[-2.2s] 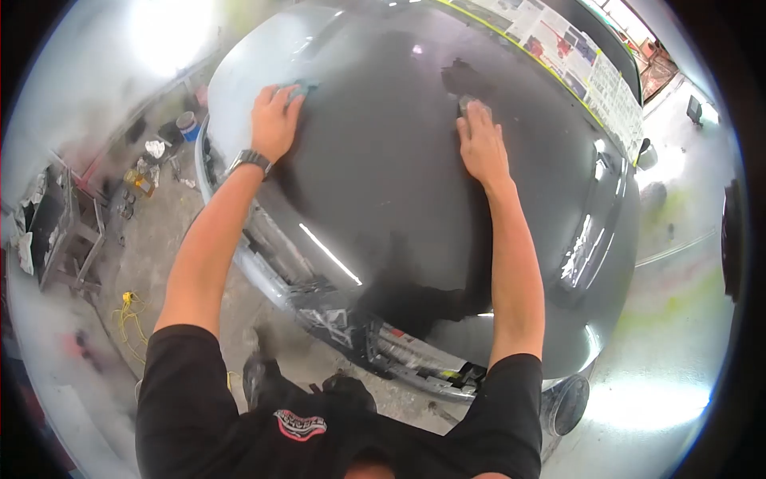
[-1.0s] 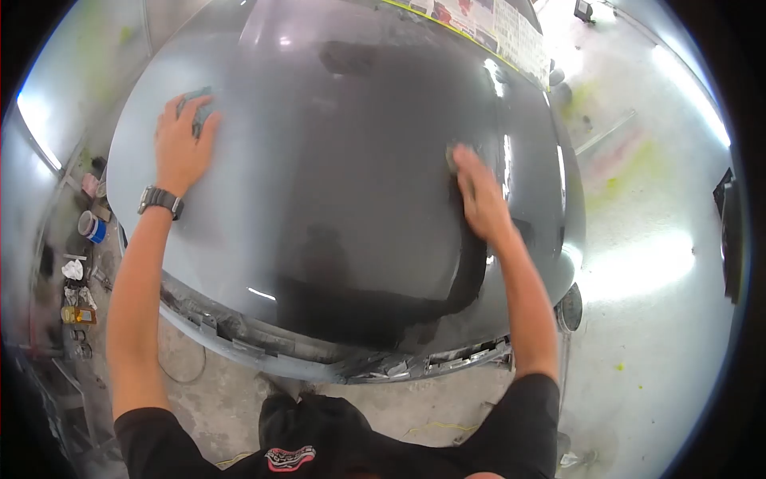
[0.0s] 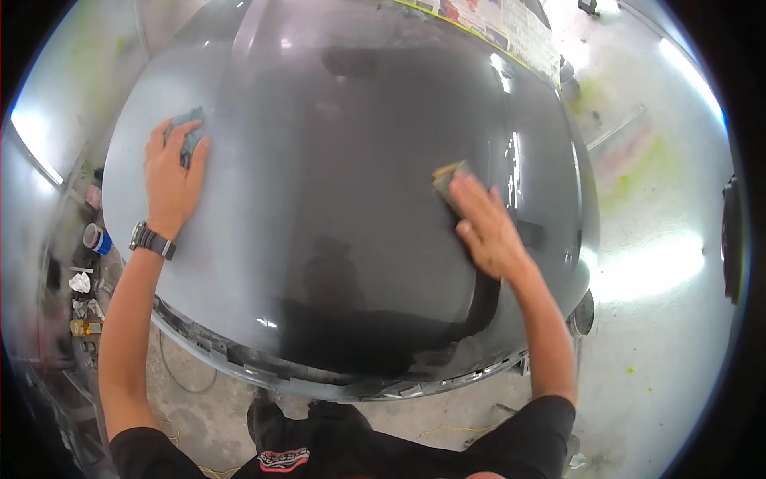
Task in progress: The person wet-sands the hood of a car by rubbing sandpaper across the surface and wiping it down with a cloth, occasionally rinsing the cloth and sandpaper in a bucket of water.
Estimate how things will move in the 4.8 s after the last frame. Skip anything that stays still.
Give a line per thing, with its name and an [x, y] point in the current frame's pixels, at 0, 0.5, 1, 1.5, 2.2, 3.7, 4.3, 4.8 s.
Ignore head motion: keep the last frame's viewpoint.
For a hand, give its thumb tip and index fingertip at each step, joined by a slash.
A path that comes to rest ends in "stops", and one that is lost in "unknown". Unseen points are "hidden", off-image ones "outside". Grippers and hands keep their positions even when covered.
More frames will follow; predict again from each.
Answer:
blue-green cloth: [187, 132] [185, 134] [182, 136] [181, 139] [177, 141] [195, 165] stops
grey sandpaper on yellow block: [451, 183] [400, 164] [340, 156] [307, 197] [373, 66] [317, 351] [412, 384] [427, 361]
left hand: [202, 141]/[193, 123] [200, 141]/[192, 124] [200, 143]/[192, 126] [201, 142]/[192, 127] [201, 139]/[184, 114] [211, 169]/[204, 140] [205, 172]/[201, 144] [204, 172]/[200, 144]
right hand: [461, 222]/[453, 184] [405, 204]/[401, 160] [347, 190]/[343, 145] [321, 248]/[307, 196] [368, 77]/[380, 59] [282, 367]/[316, 350] [382, 384]/[417, 378] [396, 374]/[428, 356]

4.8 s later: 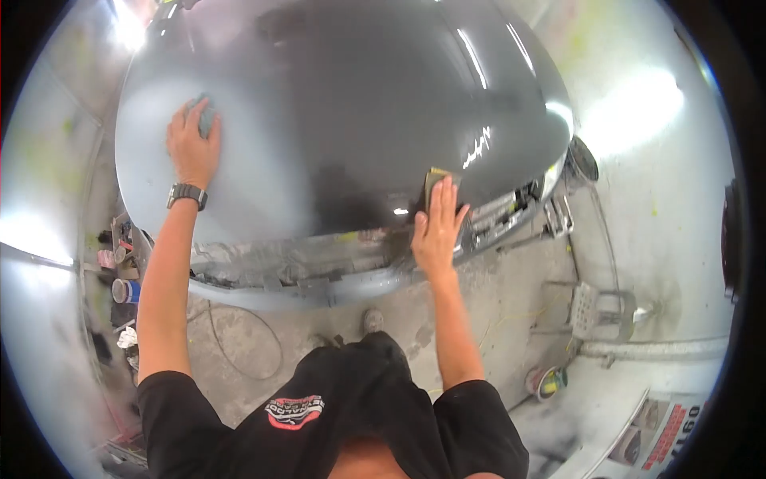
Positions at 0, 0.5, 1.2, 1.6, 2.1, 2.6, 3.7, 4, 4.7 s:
blue-green cloth: [205, 117] [203, 115] [202, 112] [200, 114] [198, 113] [196, 115] [311, 160] [336, 148] [334, 122]
grey sandpaper on yellow block: [440, 188] [412, 64] [375, 10] [365, 2] [316, 14] [298, 42] [473, 353] [487, 316] hidden
left hand: [215, 116]/[206, 98] [213, 115]/[204, 98] [210, 115]/[204, 96] [211, 115]/[205, 96] [208, 117]/[201, 98] [208, 118]/[199, 99] [321, 169]/[325, 137] [392, 171]/[405, 149] [347, 127]/[325, 115]
right hand: [421, 211]/[439, 183] [424, 80]/[415, 61] [378, 17]/[376, 6] [364, 9]/outside [322, 29]/[321, 12] [312, 62]/[302, 39] [483, 350]/[478, 347] [506, 319]/[496, 310] [305, 167]/[299, 129]

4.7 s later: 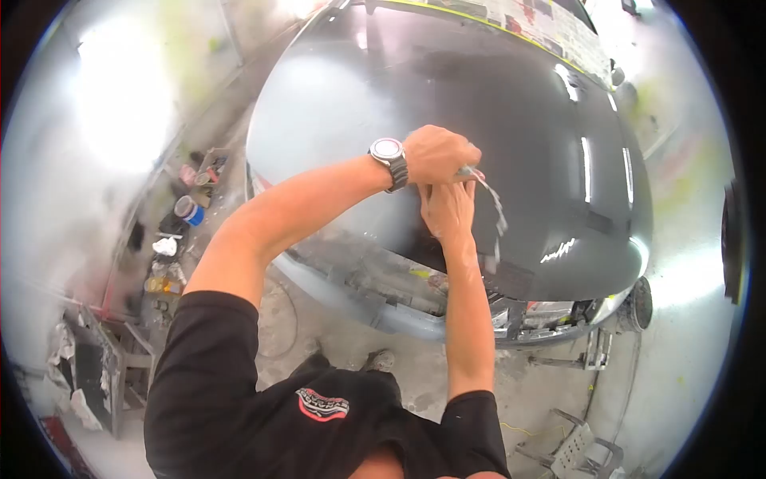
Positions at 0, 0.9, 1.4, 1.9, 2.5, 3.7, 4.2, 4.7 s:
blue-green cloth: [464, 172] [289, 118] [290, 108] [288, 107] [288, 106] [288, 106] [289, 107] [282, 111]
grey sandpaper on yellow block: hidden [437, 92] [427, 70] [411, 54] [407, 82] [397, 49] [383, 49] [393, 62]
left hand: [473, 182]/[460, 164] [299, 112]/[295, 100] [299, 100]/[295, 92] [298, 101]/[294, 93] [298, 100]/[293, 93] [297, 100]/[292, 93] [298, 101]/[293, 93] [298, 125]/[290, 96]
right hand: [423, 197]/[433, 164] [445, 104]/[439, 87] [431, 79]/[428, 68] [410, 66]/[413, 53] [410, 97]/[406, 87] [397, 55]/[398, 47] [380, 58]/[383, 50] [394, 66]/[398, 62]

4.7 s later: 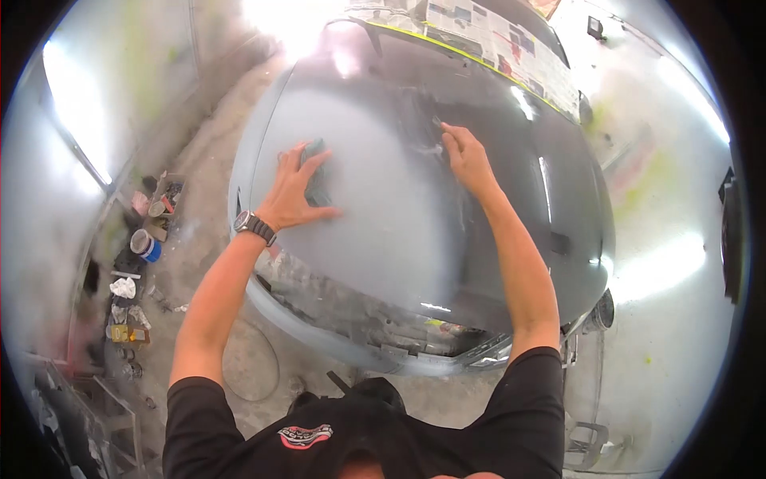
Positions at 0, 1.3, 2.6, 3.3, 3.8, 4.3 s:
blue-green cloth: [315, 171] [341, 108] stops
grey sandpaper on yellow block: [440, 127] [408, 95] [411, 98] [423, 138] [446, 148] [450, 142]
left hand: [333, 190]/[327, 153] [351, 108]/[342, 98] stops
right hand: [446, 134]/[442, 125] [397, 109]/[398, 94] [417, 105]/[409, 97] [423, 153]/[412, 139] [449, 162]/[438, 144] [462, 157]/[452, 142]

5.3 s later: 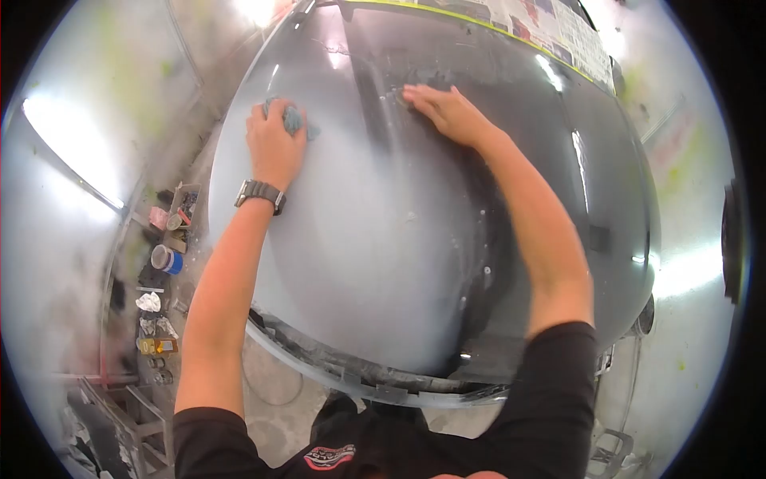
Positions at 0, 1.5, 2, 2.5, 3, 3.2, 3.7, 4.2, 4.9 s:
grey sandpaper on yellow block: [409, 96] [370, 84] [363, 112] [422, 151] [472, 167] [467, 86] [489, 93] [447, 114] [518, 112]
right hand: [418, 104]/[408, 93] [374, 98]/[367, 86] [368, 126]/[356, 111] [430, 165]/[417, 134] [481, 180]/[467, 156] [468, 90]/[466, 78] [482, 109]/[482, 91] [459, 131]/[446, 111] [514, 120]/[516, 110]

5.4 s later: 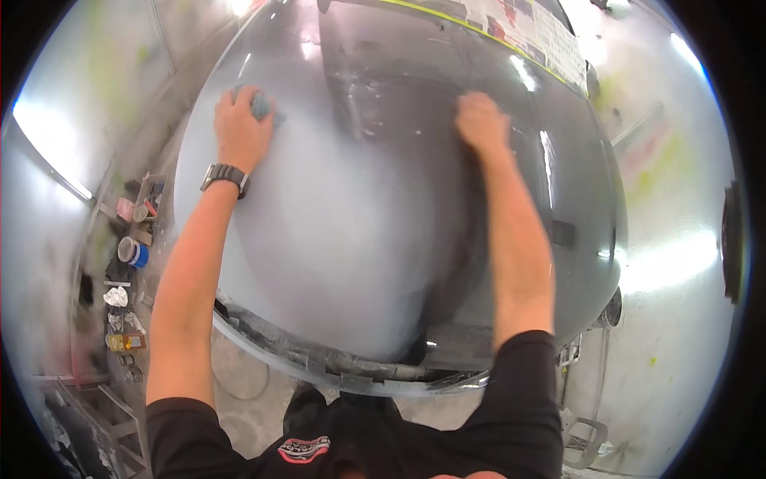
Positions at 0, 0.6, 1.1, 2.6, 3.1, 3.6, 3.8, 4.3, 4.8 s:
grey sandpaper on yellow block: [468, 102] [358, 81] [368, 84] [412, 114] [382, 90] [369, 69] [370, 119] [364, 101] [340, 85]
right hand: [457, 105]/[463, 96] [354, 97]/[359, 83] [367, 93]/[372, 85] [426, 125]/[416, 114] [391, 96]/[383, 85] [373, 79]/[370, 67] [378, 138]/[368, 119] [377, 111]/[368, 98] [346, 95]/[339, 81]

